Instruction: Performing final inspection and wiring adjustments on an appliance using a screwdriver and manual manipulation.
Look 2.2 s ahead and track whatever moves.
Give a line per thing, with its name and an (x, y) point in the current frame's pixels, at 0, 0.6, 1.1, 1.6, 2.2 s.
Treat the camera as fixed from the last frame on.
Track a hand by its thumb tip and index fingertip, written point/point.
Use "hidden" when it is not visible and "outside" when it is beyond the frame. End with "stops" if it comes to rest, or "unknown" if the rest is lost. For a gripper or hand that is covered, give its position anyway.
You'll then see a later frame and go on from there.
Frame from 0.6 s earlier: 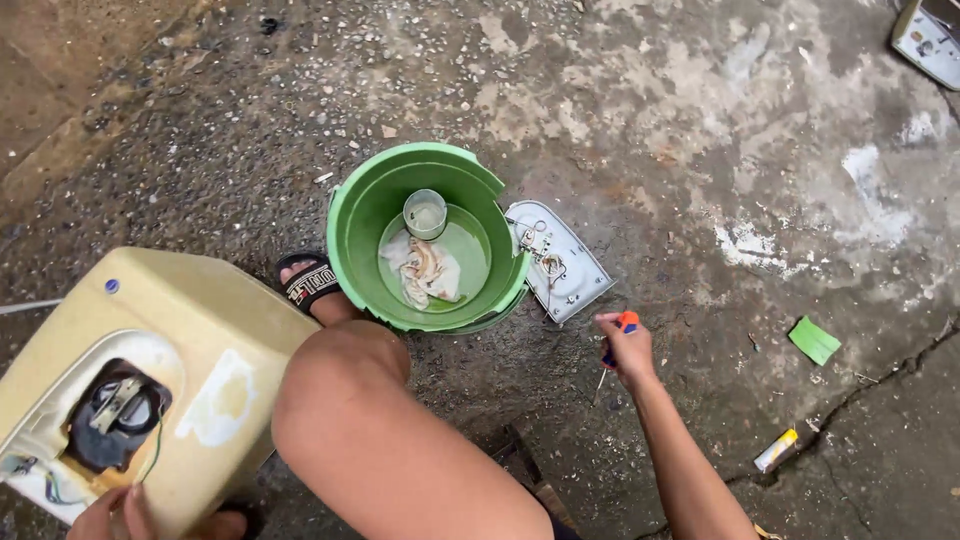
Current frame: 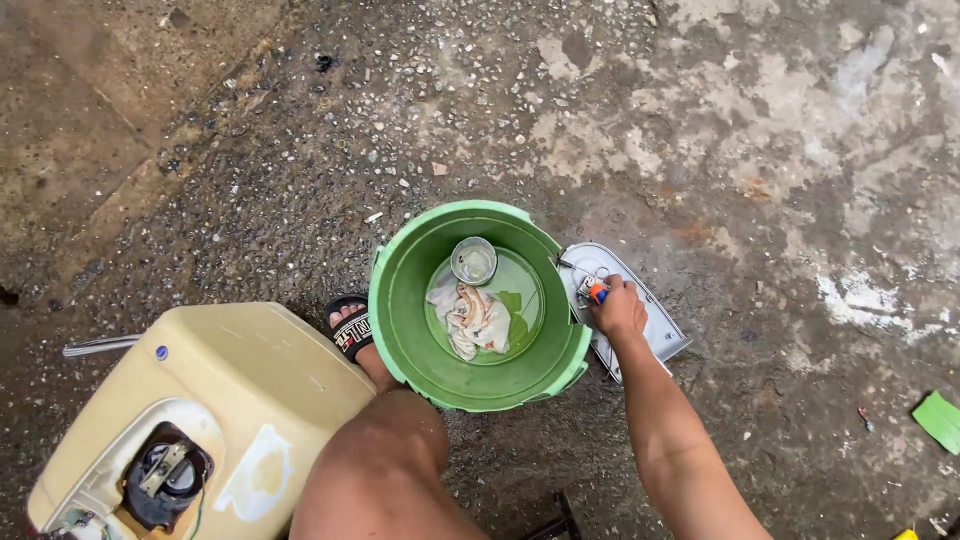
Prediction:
orange and blue screwdriver: (594, 291) (633, 368) outside outside outside
gray thermostat with copper probe: (588, 291) outside outside (87, 531) outside
right hand: (591, 306)/(606, 286) (548, 350)/(592, 309) outside outside outside

